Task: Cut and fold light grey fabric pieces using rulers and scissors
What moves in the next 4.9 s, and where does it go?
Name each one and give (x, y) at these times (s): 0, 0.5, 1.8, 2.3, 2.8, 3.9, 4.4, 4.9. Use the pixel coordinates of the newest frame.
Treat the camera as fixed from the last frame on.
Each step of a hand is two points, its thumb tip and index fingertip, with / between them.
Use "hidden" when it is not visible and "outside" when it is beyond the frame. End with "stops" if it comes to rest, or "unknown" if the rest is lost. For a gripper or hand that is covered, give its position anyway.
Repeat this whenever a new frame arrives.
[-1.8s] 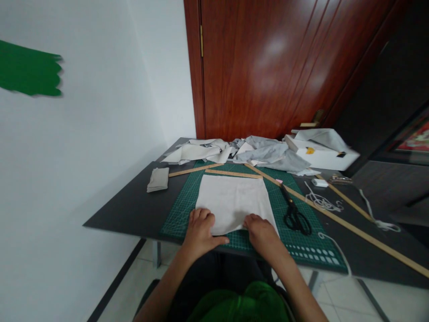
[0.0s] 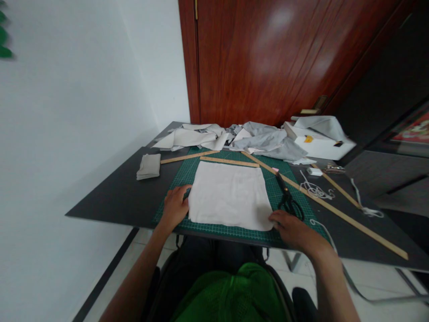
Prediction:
left hand: (185, 199)/(191, 187) (190, 193)/(197, 191) (193, 192)/(193, 192) (195, 197)/(193, 191) (190, 206)/(191, 204) (190, 206)/(185, 207) (188, 201)/(183, 205) (188, 201)/(183, 206)
right hand: (278, 222)/(266, 221) (266, 198)/(269, 202) (262, 194)/(260, 193) (263, 197)/(264, 194) (267, 210)/(266, 209) (315, 199)/(317, 195) (314, 200)/(315, 201) (317, 200)/(317, 199)

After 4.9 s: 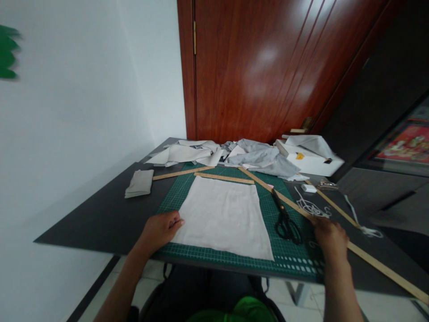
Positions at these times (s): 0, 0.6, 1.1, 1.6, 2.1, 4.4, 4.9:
long wooden ruler: (308, 216) (312, 218) (311, 217) (284, 211) (246, 233) (254, 258) (253, 258)
left hand: (181, 222)/(175, 227) (181, 222)/(176, 227) (181, 222)/(175, 227) (181, 219)/(179, 220) (179, 224)/(174, 221) (181, 235)/(184, 214) (182, 231)/(184, 214)
right hand: (316, 219)/(317, 218) (319, 220)/(321, 219) (318, 219)/(317, 217) (291, 215)/(291, 220) (263, 237)/(268, 247) unknown

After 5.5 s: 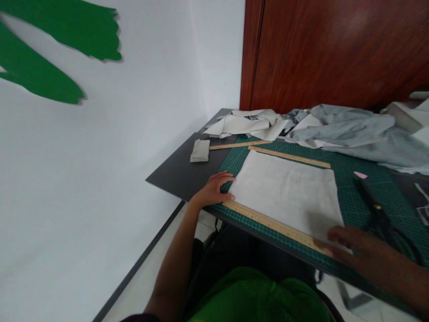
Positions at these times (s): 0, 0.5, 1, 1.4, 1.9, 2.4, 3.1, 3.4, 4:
long wooden ruler: (327, 250) (327, 249) (329, 246) (345, 254) (352, 255) (344, 248) (342, 243) (345, 246) (345, 249)
black tailor scissors: (381, 216) (381, 216) (381, 216) (381, 216) (379, 204) (401, 204) (400, 209) stops
left hand: (235, 200)/(237, 182) (233, 200)/(236, 187) (236, 198)/(234, 193) (276, 224)/(278, 217) (278, 224)/(277, 221) (277, 222)/(276, 221) (280, 223)/(279, 220) (279, 223)/(279, 220) (281, 227)/(278, 223)
right hand: (326, 244)/(324, 244) (306, 238)/(305, 242) (306, 234)/(304, 238) (305, 234)/(304, 234) (363, 217)/(364, 213) (386, 210)/(388, 203) (321, 204)/(313, 191) (321, 208)/(314, 196) (315, 233)/(311, 238)

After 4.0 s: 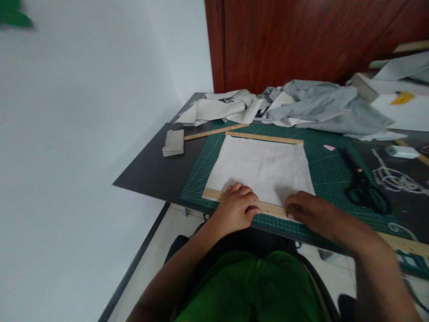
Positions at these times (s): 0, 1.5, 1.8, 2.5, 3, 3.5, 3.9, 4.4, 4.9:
long wooden ruler: (315, 221) (305, 219) (304, 219) (304, 219) (304, 219) (323, 220) (315, 217) (314, 216) (311, 214)
right hand: (290, 211)/(287, 216) (284, 215)/(283, 216) (283, 216)/(283, 215) (286, 217)/(284, 214) (292, 213)/(292, 217) (306, 216)/(304, 213) (313, 203)/(305, 204) (304, 182)/(302, 186) (304, 181)/(303, 183)

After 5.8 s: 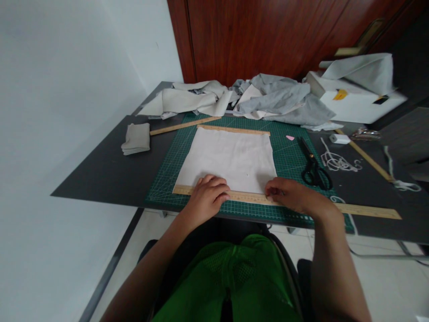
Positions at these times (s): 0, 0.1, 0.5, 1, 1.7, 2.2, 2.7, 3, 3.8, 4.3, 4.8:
long wooden ruler: (277, 201) (278, 201) (277, 202) (277, 201) (277, 201) (276, 200) (277, 201) (280, 203) (270, 205) (266, 205) (266, 205)
left hand: (229, 196)/(230, 197) (229, 196)/(230, 197) (228, 196)/(230, 196) (228, 196)/(230, 196) (229, 197)/(230, 196) (227, 196)/(231, 190) (227, 195)/(231, 188) (225, 194)/(231, 191) (221, 192)/(226, 194) (223, 194)/(225, 197) (222, 196)/(225, 200)
right hand: (272, 198)/(269, 201) (272, 198)/(269, 201) (274, 198)/(270, 201) (279, 202)/(274, 202) (284, 204)/(276, 202) (286, 200)/(276, 199) (283, 200)/(275, 202) (284, 200)/(276, 202) (254, 196)/(247, 200) (242, 203)/(234, 204) (242, 203)/(234, 203)

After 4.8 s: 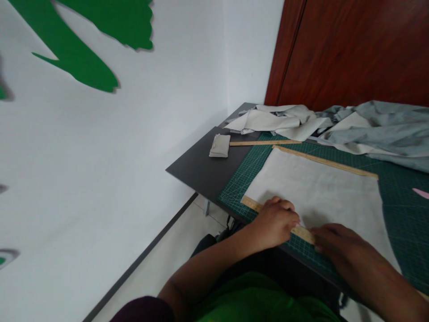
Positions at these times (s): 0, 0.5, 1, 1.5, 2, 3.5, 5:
long wooden ruler: (369, 267) (367, 266) (367, 265) (365, 265) (368, 267) (391, 269) (379, 261)
left hand: (295, 224)/(296, 229) (295, 223)/(298, 227) (295, 223)/(296, 226) (294, 224)/(296, 227) (289, 216)/(292, 226) (352, 245)/(369, 233) (349, 248)/(358, 252)
right hand: (321, 244)/(305, 238) (319, 244)/(304, 239) (318, 239)/(306, 236) (315, 242)/(303, 235) (291, 248)/(287, 225) (291, 233)/(290, 222) (296, 232)/(297, 216)

